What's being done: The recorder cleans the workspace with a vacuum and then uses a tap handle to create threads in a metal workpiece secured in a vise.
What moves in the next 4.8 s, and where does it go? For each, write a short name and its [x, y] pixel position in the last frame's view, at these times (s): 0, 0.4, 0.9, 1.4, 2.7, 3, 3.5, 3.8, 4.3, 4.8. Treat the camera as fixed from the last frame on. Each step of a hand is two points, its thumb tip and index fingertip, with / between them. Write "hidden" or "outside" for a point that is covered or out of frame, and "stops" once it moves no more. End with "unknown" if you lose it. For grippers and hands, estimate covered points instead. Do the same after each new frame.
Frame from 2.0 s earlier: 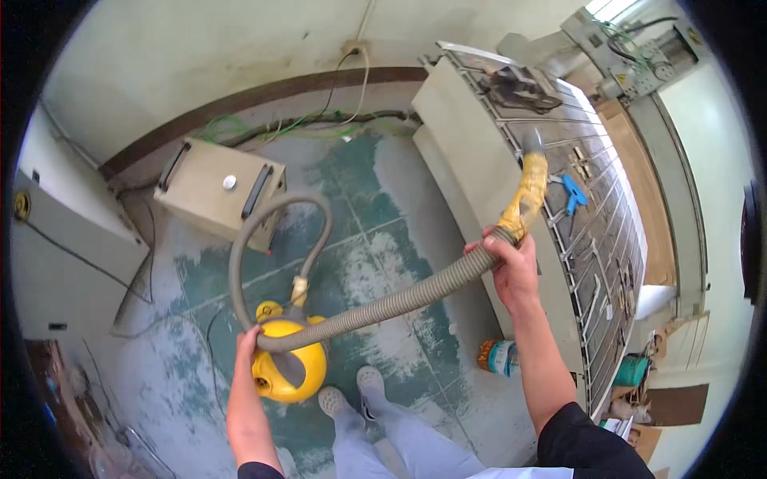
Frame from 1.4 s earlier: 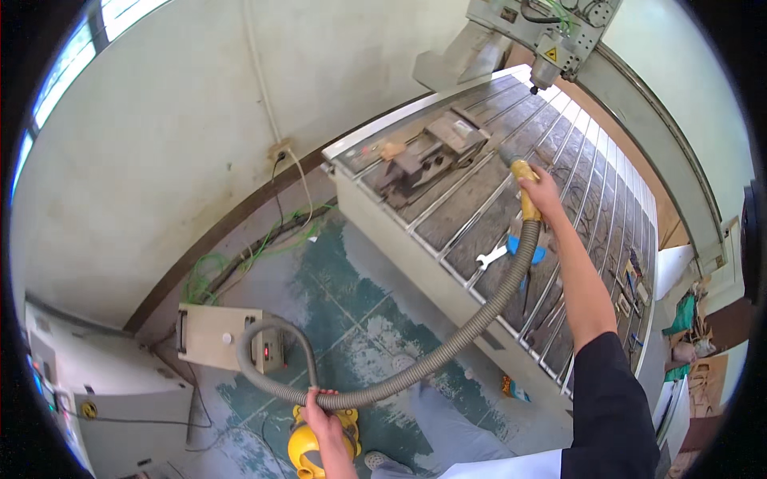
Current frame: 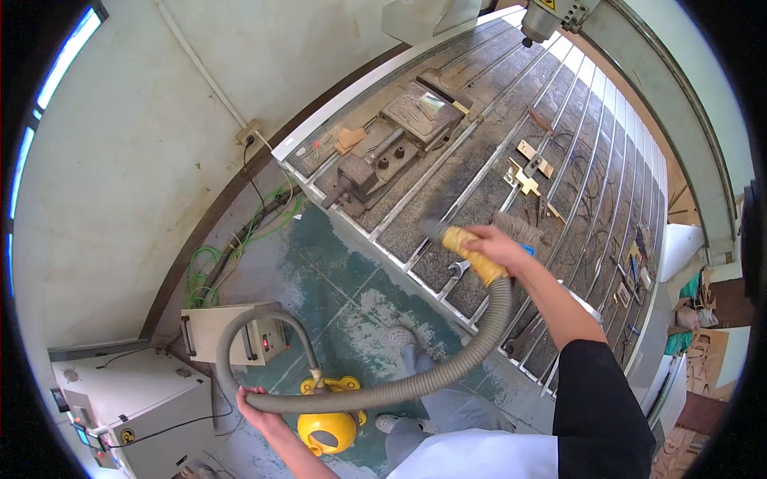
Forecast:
grey ribbed vacuum hose with yellow-taped nozzle: [366, 398] [359, 371] [370, 381] [380, 353] [390, 357] [384, 343] [369, 303] [386, 321] [359, 406] [383, 399]
left hand: [240, 386]/[245, 391] [237, 385]/[244, 390] [217, 393]/[225, 398] [244, 364]/[248, 367] [239, 383]/[245, 385] [238, 373]/[245, 375] [243, 355]/[249, 357] [242, 356]/[248, 358] [203, 396]/[209, 397] [252, 380]/[258, 383]
right hand: [466, 237]/[467, 224] [455, 173]/[453, 172] [482, 180]/[482, 169] [474, 121]/[471, 117] [466, 112]/[465, 106] [439, 93]/[441, 93] [463, 70]/[468, 75] [501, 110]/[503, 118] [479, 247]/[476, 242] [522, 219]/[520, 217]

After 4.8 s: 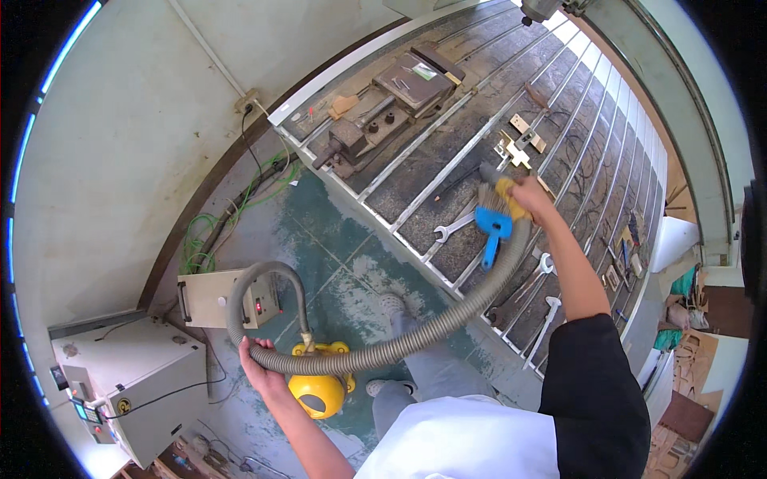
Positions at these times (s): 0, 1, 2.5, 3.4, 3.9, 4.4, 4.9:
grey ribbed vacuum hose with yellow-taped nozzle: [366, 357] [437, 290] [390, 288] [430, 304] [425, 346] [451, 314] [453, 332]
thin black pen-like tool: [455, 183] [485, 188] [439, 176] stops
left hand: [242, 337]/[248, 340] [460, 186]/[463, 182] [366, 306]/[361, 282] [420, 319]/[423, 292] [406, 352]/[414, 321] [447, 327]/[459, 297] [447, 344]/[462, 313]
right hand: [510, 190]/[509, 188] [525, 226]/[523, 220] [442, 158]/[443, 155] [504, 191]/[501, 188] [493, 246]/[486, 234] [543, 224]/[540, 219] [555, 257]/[552, 252]

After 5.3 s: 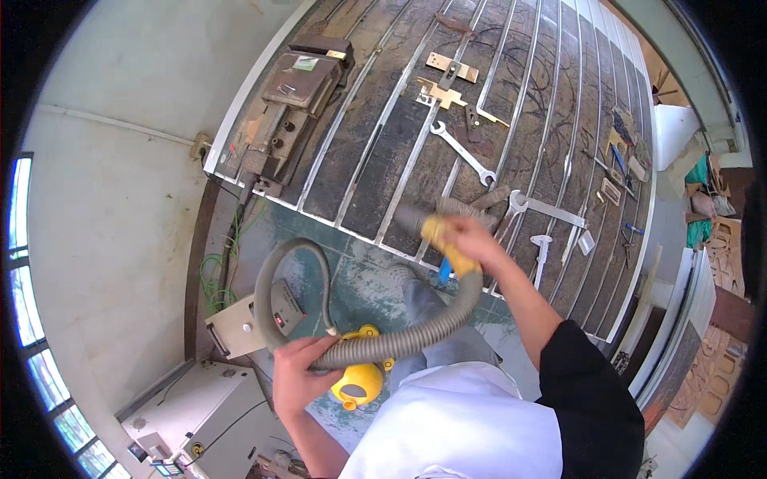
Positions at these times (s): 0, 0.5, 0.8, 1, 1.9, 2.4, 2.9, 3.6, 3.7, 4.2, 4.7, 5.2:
grey ribbed vacuum hose with yellow-taped nozzle: [366, 350] [355, 354] [377, 305] [377, 268] [386, 192] [319, 238] [310, 170] [362, 163] [362, 184] [407, 149] [414, 218] [377, 248]
left hand: [339, 369]/[336, 339] [330, 378]/[326, 349] [365, 333]/[358, 302] [368, 290]/[360, 262] [372, 173]/[354, 147] [260, 237]/[244, 205] [200, 157]/[195, 142] [196, 124]/[197, 107] [187, 129]/[190, 109] [238, 107]/[238, 86] [320, 207]/[312, 168] [310, 320]/[295, 301]
right hand: [447, 230]/[444, 219] [416, 231]/[412, 216] [449, 142]/[451, 134] [441, 116]/[443, 112] [384, 43]/[389, 42] [302, 38]/[306, 30] [300, 53]/[308, 49] [274, 54]/[275, 55] [264, 79]/[262, 83] [371, 26]/[379, 27] [443, 84]/[452, 85] [429, 115]/[430, 112]

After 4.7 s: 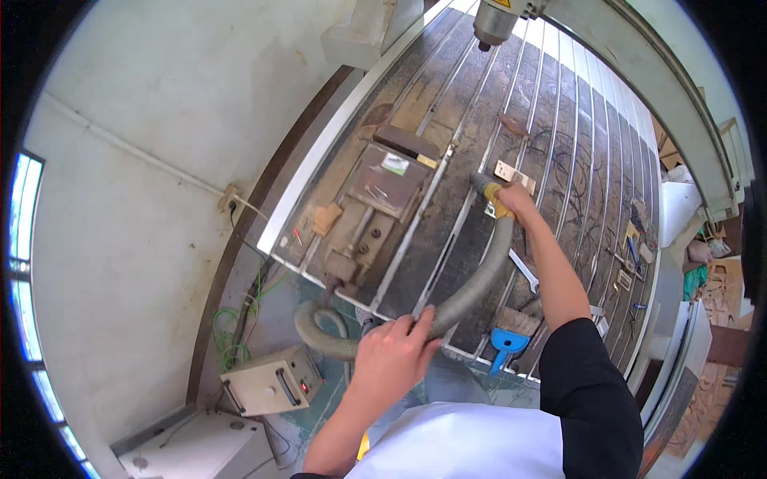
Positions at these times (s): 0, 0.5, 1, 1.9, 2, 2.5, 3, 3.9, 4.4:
grey ribbed vacuum hose with yellow-taped nozzle: [453, 309] [411, 369] outside [394, 448] [393, 455] [341, 406] stops
thin black pen-like tool: hidden hidden hidden hidden hidden hidden hidden [465, 243] [449, 247]
left hand: [435, 342]/[429, 307] [383, 414]/[373, 400] outside [530, 447]/[530, 444] [528, 449]/[528, 445] outside [412, 412]/[407, 408] [399, 335]/[401, 333] [413, 336]/[413, 335]
right hand: [497, 193]/[502, 191] [511, 249]/[506, 241] [396, 464]/[391, 456] [350, 441]/[346, 433] [350, 443]/[345, 438] [443, 444]/[435, 439] [492, 325]/[489, 319] [470, 253]/[470, 237] [472, 259]/[458, 248]

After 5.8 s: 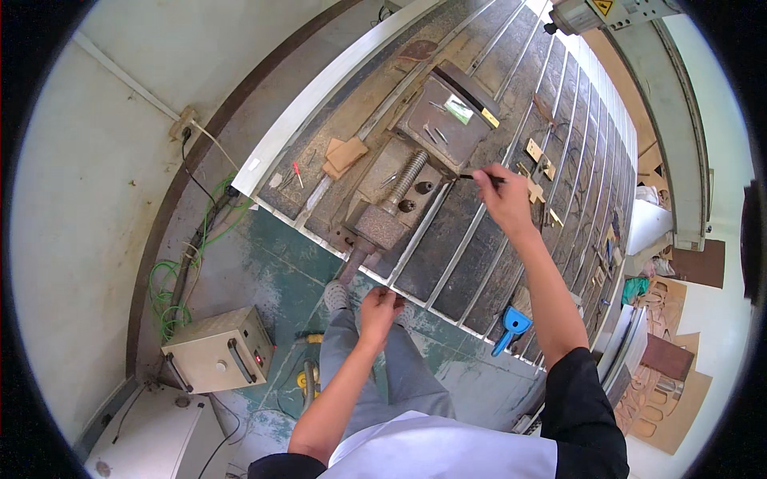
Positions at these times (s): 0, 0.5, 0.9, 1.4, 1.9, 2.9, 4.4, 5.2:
thin black pen-like tool: [479, 178] [469, 175] [481, 167] [468, 169] [458, 184] [416, 275] [483, 306] [492, 260]
left hand: [391, 290]/[396, 291] [395, 293]/[398, 290] [397, 293]/[399, 289] [397, 291]/[398, 288] [399, 291]/[397, 286] [386, 284]/[383, 280] [478, 168]/[460, 169] [358, 386]/[352, 387]
right hand: [479, 173]/[483, 179] [463, 172]/[473, 172] [476, 164]/[477, 167] [469, 167]/[471, 164] [458, 186]/[459, 180] [411, 272]/[410, 268] [476, 277]/[466, 286] [586, 293]/[586, 292]

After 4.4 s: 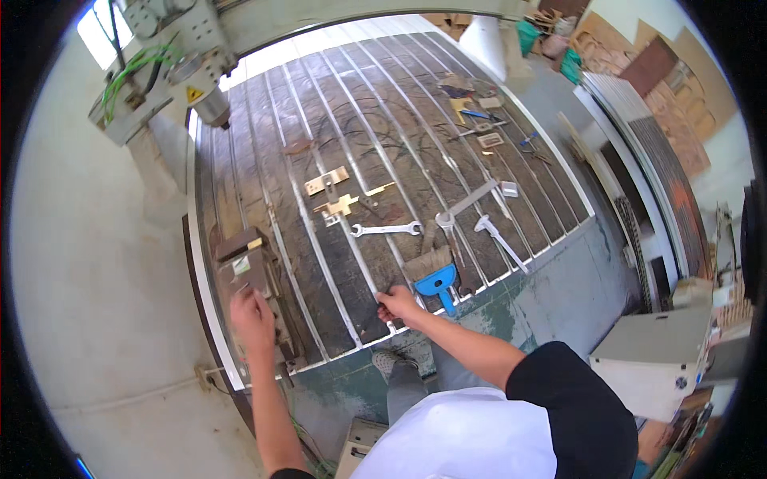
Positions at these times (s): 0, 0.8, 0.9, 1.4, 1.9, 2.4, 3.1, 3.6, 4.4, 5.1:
thin black pen-like tool: [386, 311] [358, 283] stops
left hand: [259, 295]/[258, 302] [424, 407]/[423, 411] [441, 387]/[436, 388] [473, 382]/[463, 383] [480, 396]/[481, 400] [495, 385]/[494, 391] [505, 377]/[505, 377] [511, 361]/[508, 363] [510, 357]/[508, 358] [568, 254]/[562, 254]
right hand: [375, 294]/[379, 303] [495, 162]/[496, 160] [489, 153]/[489, 150] [484, 151]/[478, 141] [498, 151]/[500, 147] [549, 199]/[554, 201] [568, 229]/[572, 229] [577, 227]/[580, 225] [603, 227]/[601, 225] [614, 175]/[612, 173]

